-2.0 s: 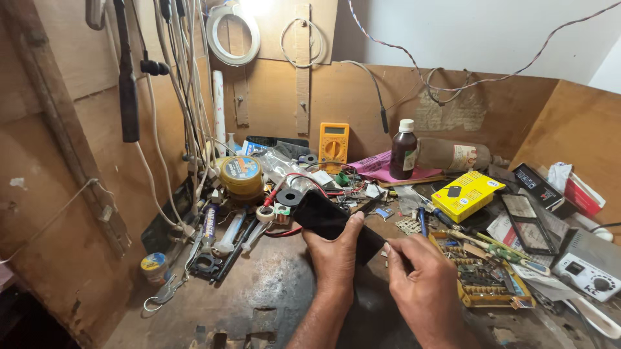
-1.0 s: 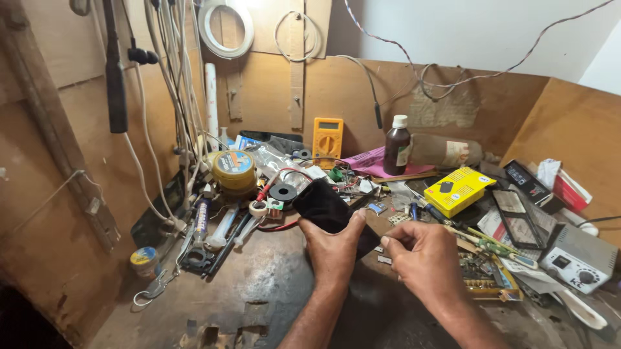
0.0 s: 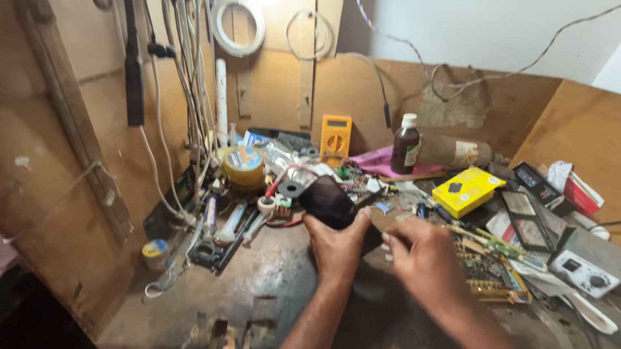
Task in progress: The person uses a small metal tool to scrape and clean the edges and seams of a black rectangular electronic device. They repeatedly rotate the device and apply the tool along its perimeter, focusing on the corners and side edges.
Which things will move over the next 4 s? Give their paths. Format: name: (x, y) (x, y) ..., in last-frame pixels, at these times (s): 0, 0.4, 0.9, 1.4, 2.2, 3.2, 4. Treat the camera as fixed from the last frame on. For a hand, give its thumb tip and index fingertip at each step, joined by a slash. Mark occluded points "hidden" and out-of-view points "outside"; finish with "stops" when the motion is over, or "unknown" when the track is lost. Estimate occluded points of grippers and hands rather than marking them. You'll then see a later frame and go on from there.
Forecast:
black smartphone: (340, 214) (341, 217) (337, 219) (337, 225) (339, 225) (341, 225) (359, 240)
metal pry tool with white handle: (390, 240) (396, 248) (397, 256) hidden hidden (387, 247) (409, 252)
left hand: (367, 208)/(324, 210) (359, 204)/(332, 204) (345, 197)/(292, 192) (350, 202)/(304, 198) (330, 192)/(294, 200) (338, 192)/(310, 192) (348, 204)/(339, 206)
right hand: (388, 240)/(390, 235) (389, 244)/(389, 238) (390, 252)/(388, 240) (381, 241)/(382, 231) (378, 245)/(379, 235) (378, 246)/(379, 233) (393, 246)/(395, 234)

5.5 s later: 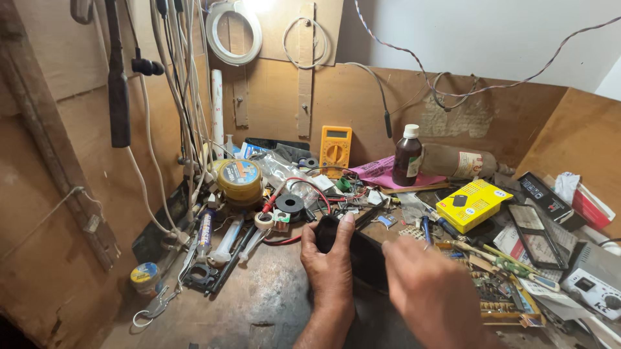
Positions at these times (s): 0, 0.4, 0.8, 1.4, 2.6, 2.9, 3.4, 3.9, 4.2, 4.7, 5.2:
metal pry tool with white handle: hidden hidden hidden hidden hidden (399, 248) (399, 245) (399, 242) (399, 241) (433, 279) (442, 304)
right hand: (387, 262)/(389, 248) (386, 267)/(385, 247) (389, 259)/(392, 247) (391, 258)/(394, 248) (387, 270)/(383, 246) (386, 247)/(390, 243) (386, 255)/(389, 246) (381, 254)/(385, 247) (380, 243)/(385, 233) (412, 269)/(422, 268) (418, 279)/(412, 263)

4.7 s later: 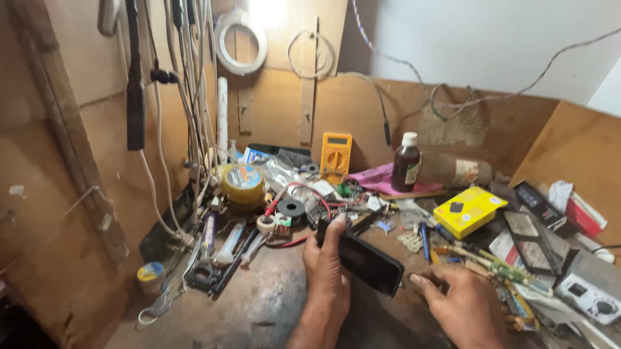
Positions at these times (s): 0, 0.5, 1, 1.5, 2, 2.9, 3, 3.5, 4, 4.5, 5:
black smartphone: (360, 257) (363, 261) (365, 269) (361, 266) (358, 259) (352, 251) (354, 252) (352, 253) (353, 253) (358, 257) (361, 258)
metal pry tool with white handle: (432, 286) (440, 309) (432, 311) (430, 303) (417, 290) (420, 271) (421, 279) (421, 285) (419, 283) (408, 257) (401, 254)
left hand: (337, 221)/(335, 223) (348, 221)/(341, 220) (355, 224)/(348, 220) (348, 220)/(344, 218) (339, 219)/(343, 220) (341, 217)/(331, 217) (343, 220)/(331, 219) (344, 220)/(325, 220) (345, 220)/(325, 222) (350, 221)/(338, 217) (337, 214)/(342, 222)
right hand: (410, 276)/(421, 274) (417, 285)/(411, 269) (409, 298)/(409, 254) (409, 292)/(418, 249) (415, 289)/(422, 279) (410, 268)/(413, 261) (410, 274)/(411, 268) (406, 274)/(411, 268) (406, 268)/(409, 263) (391, 251)/(394, 242) (381, 249)/(382, 237)

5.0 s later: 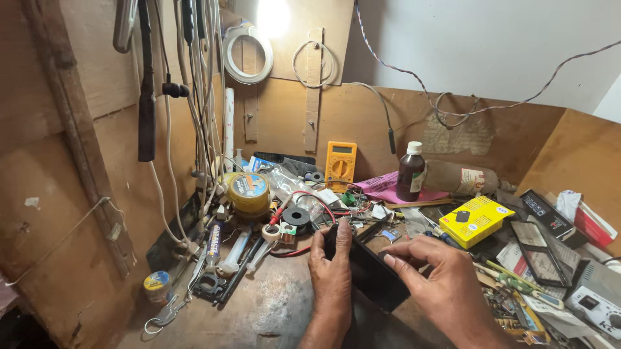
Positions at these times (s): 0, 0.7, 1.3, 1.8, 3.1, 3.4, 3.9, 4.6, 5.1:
metal pry tool with white handle: (408, 266) (405, 267) (406, 263) (406, 260) (433, 317) (431, 317) (431, 321) (430, 319) (437, 318)
left hand: (343, 224)/(347, 232) (330, 225)/(345, 238) (332, 224)/(343, 236) (342, 226)/(346, 233) stops
right hand: (387, 260)/(388, 247) (387, 261)/(385, 248) (383, 272)/(379, 250) (389, 255)/(390, 248) (410, 300)/(407, 281) (408, 303)/(405, 283) (410, 307)/(403, 284) (407, 302)/(405, 271) (406, 306)/(398, 285)

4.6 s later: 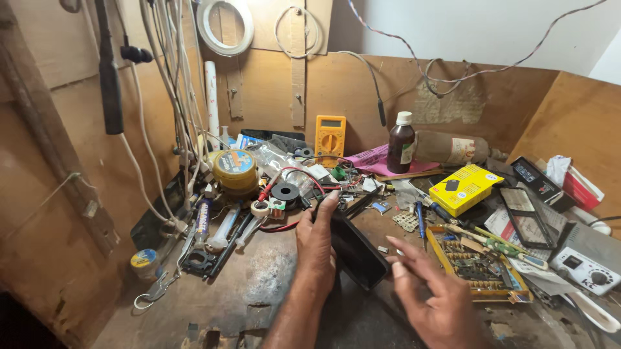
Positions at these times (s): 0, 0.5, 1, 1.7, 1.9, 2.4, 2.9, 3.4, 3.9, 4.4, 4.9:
black smartphone: (353, 247) (353, 245) (353, 243) (366, 236) (365, 237) (349, 232) stops
metal pry tool with white handle: (419, 285) (425, 284) (416, 276) (427, 271) (421, 272) (411, 267) (407, 269) (408, 270) (438, 284) (437, 284) (431, 277)
left hand: (332, 197)/(333, 198) (332, 197)/(334, 198) (333, 195)/(338, 195) (376, 215)/(317, 200) (377, 231)/(323, 208) (359, 225)/(317, 204) (354, 224)/(318, 200) (357, 226)/(319, 199) (359, 225)/(320, 198) (370, 240)/(323, 193) (369, 240)/(322, 195)
right hand: (397, 271)/(394, 241) (395, 274)/(388, 255) (390, 270)/(379, 247) (407, 262)/(396, 237) (400, 258)/(393, 220) (393, 256)/(397, 215) (379, 259)/(383, 225) (377, 259)/(383, 225) (375, 260)/(390, 216) stops

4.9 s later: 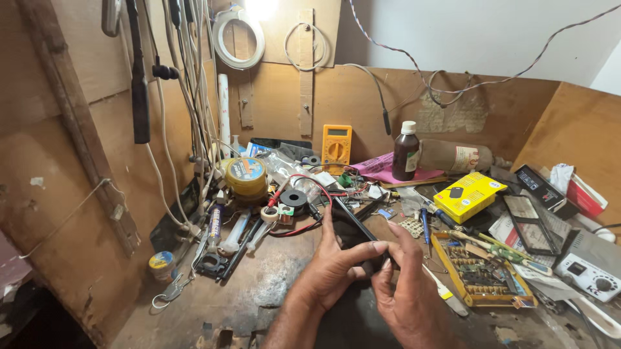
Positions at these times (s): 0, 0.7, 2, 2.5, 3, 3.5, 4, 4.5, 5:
black smartphone: (359, 238) (352, 236) (343, 228) (342, 229) (342, 229) (338, 227) stops
metal pry tool with white handle: (439, 286) (422, 269) (420, 261) (399, 264) (393, 267) (388, 285) (389, 289) (391, 270) (392, 286)
left hand: (377, 248)/(330, 204) (366, 238)/(335, 200) (358, 224)/(340, 212) (357, 224)/(336, 211) (359, 225)/(343, 209) (357, 223)/(318, 210) (357, 224)/(315, 209) (360, 224)/(319, 209) (361, 225)/(310, 214)
right hand: (383, 266)/(400, 224) (418, 255)/(424, 237) (409, 254)/(407, 236) (384, 251)/(385, 248) (379, 252)/(385, 250) (378, 247)/(379, 249) (379, 242)/(381, 243) (378, 246)/(381, 248) (377, 245)/(378, 248)

